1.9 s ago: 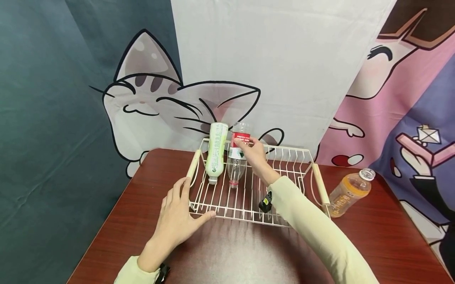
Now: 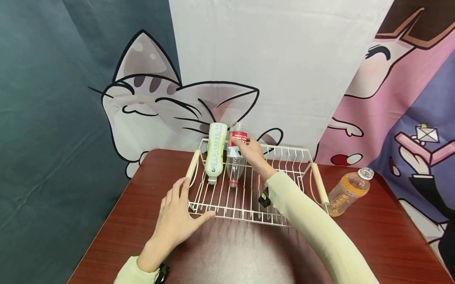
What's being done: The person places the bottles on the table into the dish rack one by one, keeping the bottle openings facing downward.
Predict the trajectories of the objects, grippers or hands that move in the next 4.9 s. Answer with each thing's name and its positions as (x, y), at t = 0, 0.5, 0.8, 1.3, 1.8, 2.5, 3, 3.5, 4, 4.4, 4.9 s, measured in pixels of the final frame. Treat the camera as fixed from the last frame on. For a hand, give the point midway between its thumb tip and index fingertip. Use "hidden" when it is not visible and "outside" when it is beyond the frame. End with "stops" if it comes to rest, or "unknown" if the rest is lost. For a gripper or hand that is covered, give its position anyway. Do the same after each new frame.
right hand: (237, 138) (246, 135) (251, 132) (276, 142) (303, 164) (337, 189) (347, 196) (358, 202) (359, 199) (351, 198) (340, 198)

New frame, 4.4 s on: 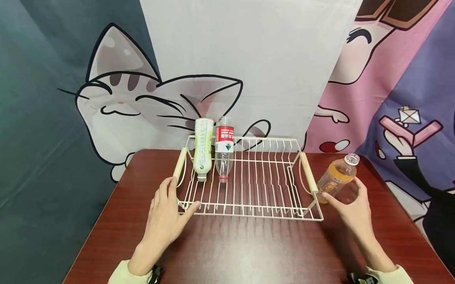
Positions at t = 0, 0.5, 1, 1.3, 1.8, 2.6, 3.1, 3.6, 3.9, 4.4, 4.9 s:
clear bottle with orange label: (336, 178) (336, 178) (337, 179) (337, 179) (348, 181) (348, 183) (341, 185) (329, 185) (324, 187) (315, 185) (310, 184)
right hand: (340, 186) (329, 186) (331, 185) (331, 186) (342, 187) (350, 191) (343, 189) (334, 188) (328, 186) (325, 185) (321, 185)

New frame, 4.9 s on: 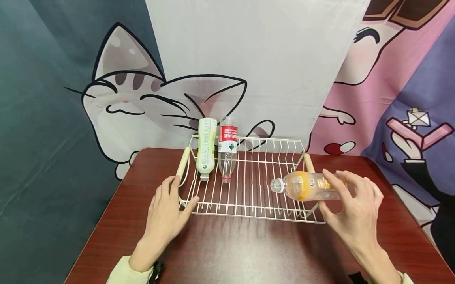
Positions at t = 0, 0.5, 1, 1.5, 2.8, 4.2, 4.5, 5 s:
clear bottle with orange label: (313, 186) (302, 188) (288, 195) (281, 198) (281, 194) (284, 188) (285, 188) (291, 181)
left hand: (187, 187) (216, 184) (260, 198) (268, 201) (256, 197) (254, 199) (253, 202) (227, 200)
right hand: (325, 188) (314, 189) (300, 196) (294, 199) (315, 188) (299, 183) (300, 182) (306, 172)

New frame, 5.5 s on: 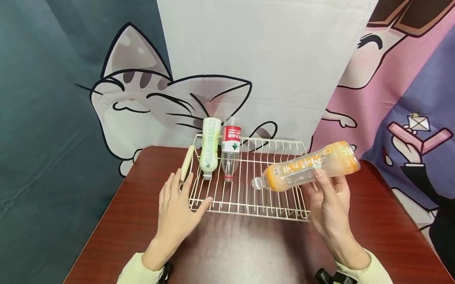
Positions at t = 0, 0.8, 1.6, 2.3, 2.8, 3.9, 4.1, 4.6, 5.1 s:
clear bottle with orange label: (307, 168) (309, 140) (287, 130) (270, 135) (260, 141) (252, 150) stops
left hand: (200, 187) (200, 192) (202, 193) (202, 194) (202, 194) (200, 205) stops
right hand: (320, 162) (318, 131) (292, 119) (271, 121) (261, 127) (253, 137) stops

